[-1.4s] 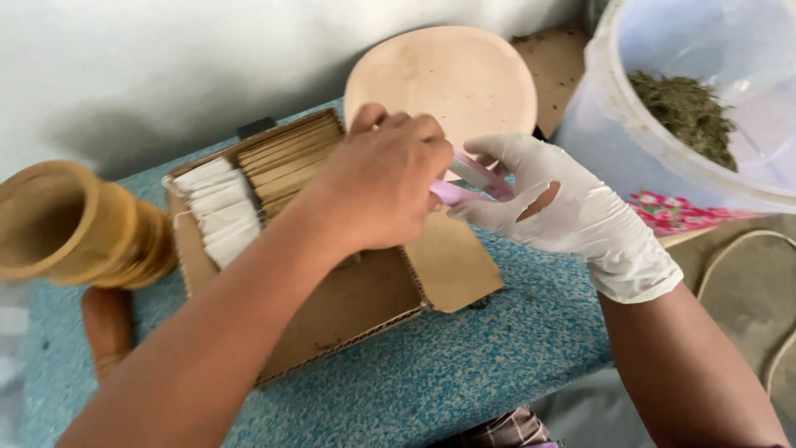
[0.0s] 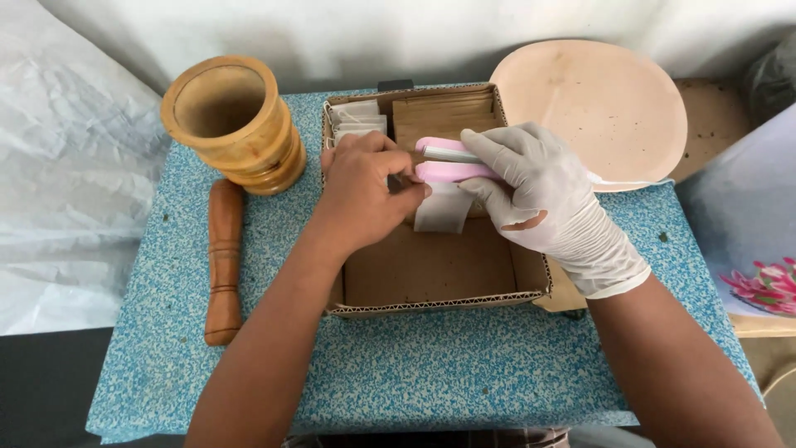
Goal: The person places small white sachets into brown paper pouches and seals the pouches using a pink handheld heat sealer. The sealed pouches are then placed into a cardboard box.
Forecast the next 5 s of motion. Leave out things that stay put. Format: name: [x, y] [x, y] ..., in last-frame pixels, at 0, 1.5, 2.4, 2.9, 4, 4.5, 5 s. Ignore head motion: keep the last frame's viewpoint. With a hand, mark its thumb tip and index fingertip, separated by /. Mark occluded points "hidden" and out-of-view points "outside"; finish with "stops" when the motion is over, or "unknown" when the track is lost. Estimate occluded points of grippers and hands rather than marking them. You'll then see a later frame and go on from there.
pink handheld heat sealer: [463, 162] [446, 135] [445, 125] [444, 123] [440, 131] stops
small white sachet: [442, 208] [435, 173] [432, 166] [432, 162] [432, 175] stops
left hand: [426, 191]/[410, 190] [415, 155]/[403, 150] [420, 148]/[408, 149] [418, 144]/[406, 143] [423, 156]/[407, 154] [428, 159]/[409, 146] [427, 155]/[402, 101]
right hand: [468, 176]/[467, 133] [460, 131]/[456, 118] [464, 126]/[457, 105] [466, 128]/[457, 101] [453, 131]/[450, 109] [457, 130]/[451, 103] [452, 135]/[450, 100]

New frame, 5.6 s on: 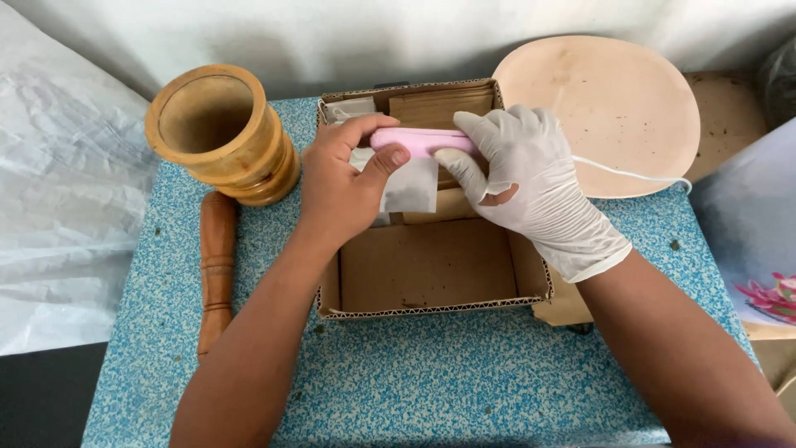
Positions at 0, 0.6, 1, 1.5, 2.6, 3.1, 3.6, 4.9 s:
pink handheld heat sealer: [433, 142] [436, 137] [436, 135] [436, 140] [434, 140] [435, 142] [436, 141] [423, 155]
left hand: [406, 147]/[396, 123] [414, 165]/[398, 123] [407, 153]/[394, 126] [404, 156]/[376, 108] [411, 167]/[383, 113] [410, 166]/[382, 117] [410, 165]/[384, 118] [410, 154]/[401, 145]
right hand: [444, 150]/[470, 141] [453, 140]/[475, 152] [453, 140]/[471, 147] [449, 141]/[472, 152] [440, 156]/[466, 130] [440, 154]/[466, 134] [442, 152]/[468, 138] [432, 165]/[415, 122]

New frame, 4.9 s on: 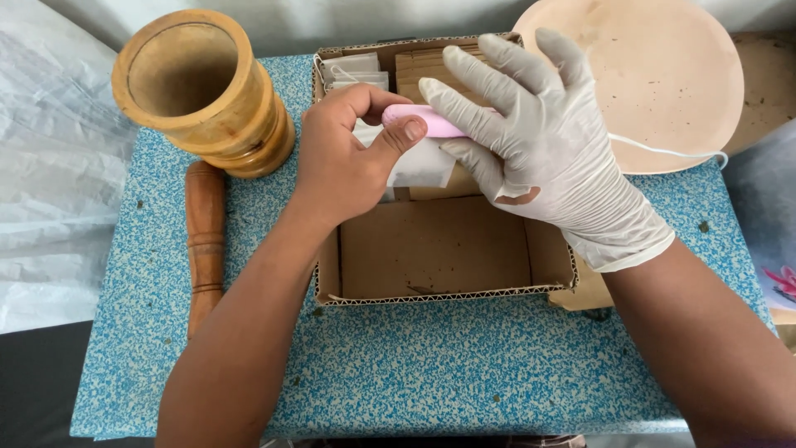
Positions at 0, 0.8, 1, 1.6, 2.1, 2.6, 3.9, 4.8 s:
left hand: [423, 121]/[412, 110] [422, 120]/[413, 111] [422, 122]/[413, 112] [422, 121]/[413, 110] [423, 121]/[414, 112] [427, 122]/[416, 112] [427, 115]/[420, 128] [431, 117]/[421, 130]
right hand: [448, 135]/[431, 82] [447, 133]/[430, 82] [447, 133]/[432, 83] [447, 132]/[431, 81] [446, 133]/[431, 80] [454, 129]/[435, 88] [464, 123]/[446, 89] [468, 123]/[447, 95]

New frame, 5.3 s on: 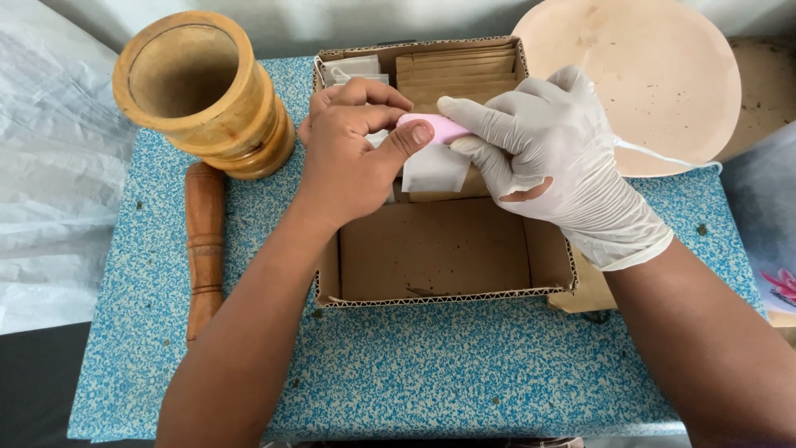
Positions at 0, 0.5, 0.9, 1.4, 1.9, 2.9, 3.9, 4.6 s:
pink handheld heat sealer: [449, 129] [448, 130] [449, 131] [451, 135] [455, 136] [473, 116] [469, 131] [710, 171]
small white sachet: [435, 168] [435, 169] [435, 169] [439, 173] [445, 177] [444, 173] [420, 180] [420, 180]
left hand: [431, 129]/[421, 138] [431, 129]/[419, 136] [431, 129]/[421, 133] [434, 136]/[418, 137] [440, 142]/[421, 130] [432, 158]/[424, 87] [437, 130]/[435, 103] [663, 176]/[701, 147]
right hand: [462, 127]/[443, 104] [469, 125]/[445, 103] [469, 126]/[445, 106] [457, 135]/[447, 108] [463, 140]/[451, 110] [480, 128]/[473, 87] [475, 148]/[467, 100] [673, 193]/[709, 160]

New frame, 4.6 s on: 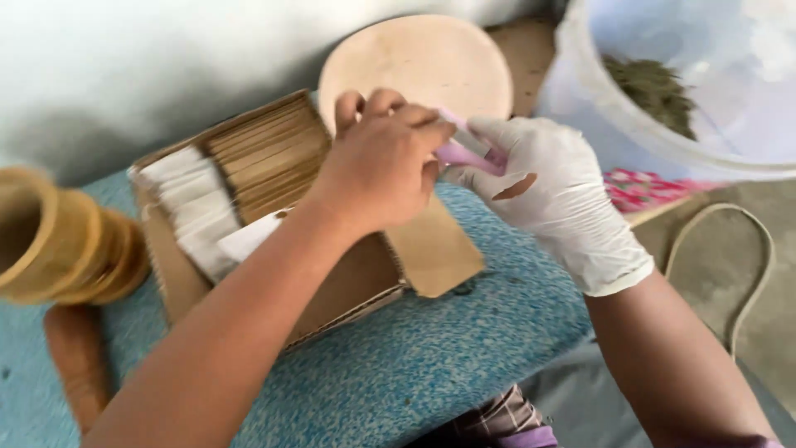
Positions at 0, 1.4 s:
pink handheld heat sealer: [465, 147] [482, 209]
brown paper pouch: [433, 245] [441, 231]
left hand: [434, 164]/[454, 131] [406, 184]/[415, 182]
right hand: [446, 174]/[466, 137] [460, 218]/[470, 166]

